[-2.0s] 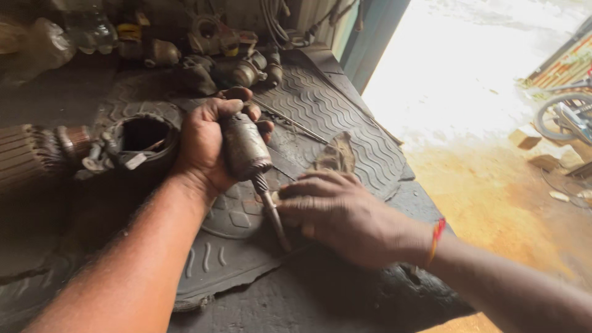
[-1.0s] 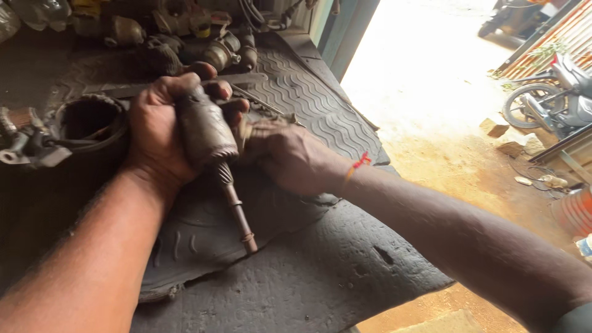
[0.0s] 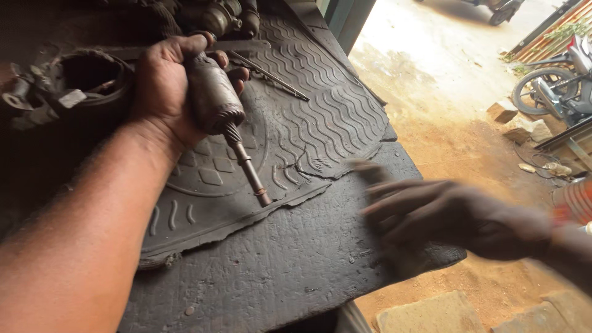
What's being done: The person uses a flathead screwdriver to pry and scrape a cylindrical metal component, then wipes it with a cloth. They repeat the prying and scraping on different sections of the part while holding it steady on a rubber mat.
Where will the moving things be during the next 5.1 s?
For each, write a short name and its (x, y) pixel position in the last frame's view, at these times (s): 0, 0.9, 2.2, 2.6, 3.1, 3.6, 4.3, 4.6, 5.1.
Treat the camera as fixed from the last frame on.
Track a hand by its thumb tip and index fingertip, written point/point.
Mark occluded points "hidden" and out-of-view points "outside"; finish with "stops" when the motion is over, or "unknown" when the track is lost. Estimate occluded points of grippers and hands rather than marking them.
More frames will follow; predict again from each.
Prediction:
cylindrical metal motor armature with shaft: (217, 100) (223, 96) (235, 91) (223, 100) (218, 100) (231, 88) (216, 91) stops
dirty olive cloth rag: (393, 227) (389, 209) (267, 123) (328, 114) (324, 113) (325, 109) (355, 101) stops
left hand: (198, 41)/(213, 43) (198, 36)/(210, 36) (190, 38)/(197, 42) (188, 41)/(190, 38) (180, 35)/(186, 45) (200, 30)/(193, 34) (190, 38)/(191, 38) stops
right hand: (440, 239)/(391, 246) (401, 219)/(373, 204) (265, 132)/(272, 94) (320, 94)/(319, 84) (253, 157)/(281, 145) (266, 121)/(285, 146) (279, 188)/(250, 119) (271, 194)/(240, 127) (272, 190)/(243, 138)

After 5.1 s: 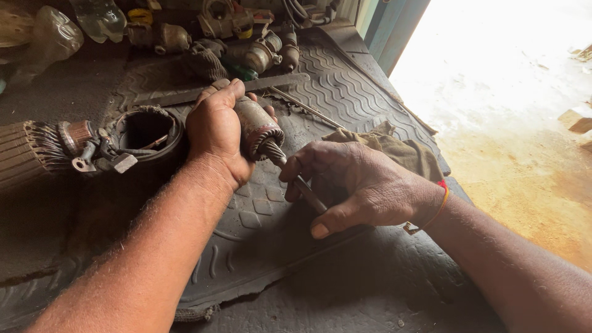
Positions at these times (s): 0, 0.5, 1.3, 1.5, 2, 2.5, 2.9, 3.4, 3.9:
cylindrical metal motor armature with shaft: (259, 131) (256, 125) (283, 130) (271, 120) (269, 115) (268, 126) stops
left hand: (238, 81)/(240, 82) (229, 80)/(236, 81) (270, 90)/(242, 59) (306, 129)/(318, 103) (331, 142)/(326, 125) (328, 179)/(329, 165) (317, 182)/(324, 170) (330, 193)/(321, 174) (326, 183)/(326, 173)
right hand: (312, 234)/(283, 178) (314, 213)/(307, 181) (317, 157)/(326, 132) (320, 150)/(328, 120) (390, 98)/(384, 67) (362, 117)/(360, 115) (358, 120)/(357, 116) stops

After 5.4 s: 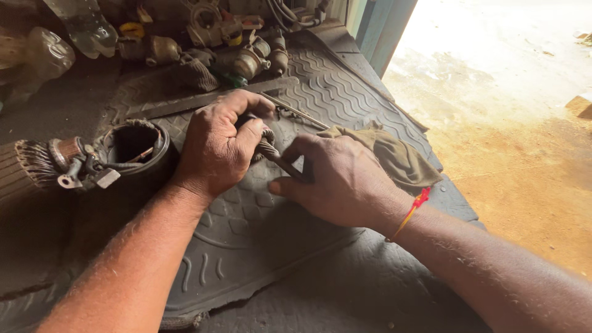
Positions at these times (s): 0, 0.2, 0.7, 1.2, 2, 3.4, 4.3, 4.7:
cylindrical metal motor armature with shaft: (253, 134) (253, 135) (254, 137) (268, 142) (284, 157) (293, 163) (297, 163) (299, 162)
dirty olive cloth rag: (388, 155) (388, 155) (388, 155) (370, 141) (331, 149) (306, 149) stops
left hand: (256, 124)/(262, 110) (250, 102)/(228, 81) (253, 110)/(236, 72) (282, 165)/(273, 116) (307, 189)/(294, 155) (316, 193)/(282, 154) (317, 193)/(286, 147) (318, 187)/(291, 142)
right hand: (278, 188)/(297, 166) (286, 181)/(302, 172) (257, 251)/(243, 195) (325, 143)/(324, 138) (320, 159)/(316, 140) (318, 134)/(315, 129) (321, 136)/(315, 130) (316, 139)/(306, 130)

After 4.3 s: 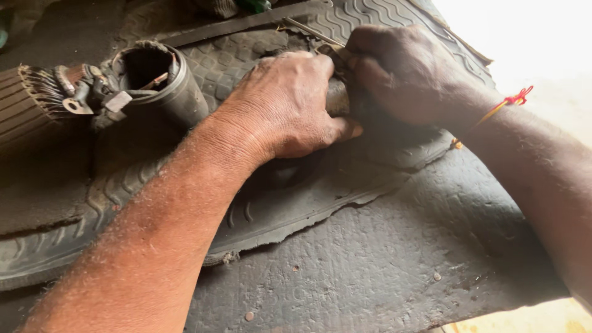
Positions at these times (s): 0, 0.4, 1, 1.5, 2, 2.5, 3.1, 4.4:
cylindrical metal motor armature with shaft: (331, 98) (333, 97) (339, 108) (333, 114) (327, 130) (309, 135) (326, 135) (336, 134)
dirty olive cloth rag: (350, 69) (349, 67) (355, 67) (382, 107) (428, 32) (317, 100) (484, 22) (157, 46)
left hand: (354, 133)/(318, 79) (355, 126)/(324, 73) (356, 125)/(324, 80) (357, 141)/(334, 98) (358, 167)/(357, 60) (362, 172)/(339, 111) (347, 162)/(336, 111) (365, 164)/(354, 106)
right hand: (363, 63)/(354, 58) (356, 66)/(342, 58) (360, 63)/(346, 54) (364, 67)/(359, 64) outside (329, 85)/(320, 52) outside (310, 11)/outside

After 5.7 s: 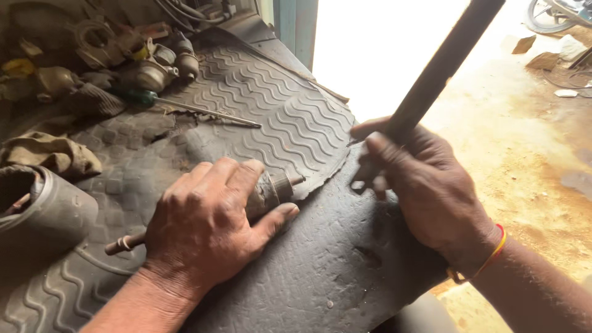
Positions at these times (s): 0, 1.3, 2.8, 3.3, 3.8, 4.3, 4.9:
long flat hacksaw blade: (446, 63) (426, 68) (432, 70) (440, 68) (424, 69) (429, 70) (402, 72)
left hand: (291, 214)/(254, 174) (292, 209)/(257, 164) stops
right hand: (381, 136)/(361, 133) (321, 155)/(320, 143) (323, 149)/(324, 134) (325, 144)/(325, 135) (321, 148)/(319, 137) (322, 142)/(322, 136) (318, 150)/(318, 140)

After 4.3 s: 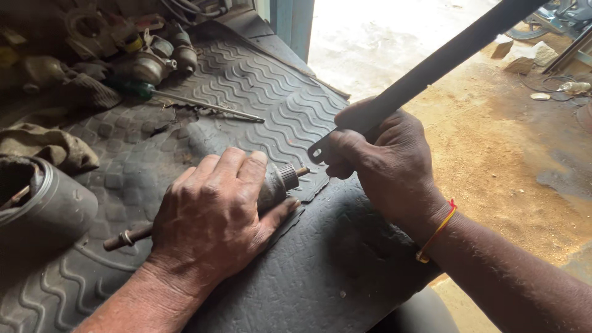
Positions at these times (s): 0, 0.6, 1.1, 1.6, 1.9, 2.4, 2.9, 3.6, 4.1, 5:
cylindrical metal motor armature with shaft: (266, 188) (267, 188) (268, 188) (268, 189) (264, 187) (253, 180) (255, 178) (258, 178) (258, 176) (249, 173)
long flat hacksaw blade: (435, 67) (408, 69) (402, 71) (399, 74) (401, 72) (414, 66) (415, 63) (403, 60) (442, 53) (477, 53)
left hand: (293, 207)/(256, 156) (292, 210)/(259, 157) (294, 210)/(264, 156) (293, 211)/(264, 157) (294, 205)/(257, 153) (292, 190)/(251, 162) (291, 193)/(255, 154) (294, 190)/(256, 153) (294, 188)/(253, 157) (288, 193)/(247, 145)
right hand: (328, 137)/(326, 131) (323, 145)/(322, 136) (324, 143)/(323, 129) (325, 142)/(325, 130) (324, 142)/(321, 129) (320, 147)/(314, 127) (318, 148)/(315, 130) (313, 145)/(310, 128) (311, 137)/(313, 121) (318, 138)/(318, 127)

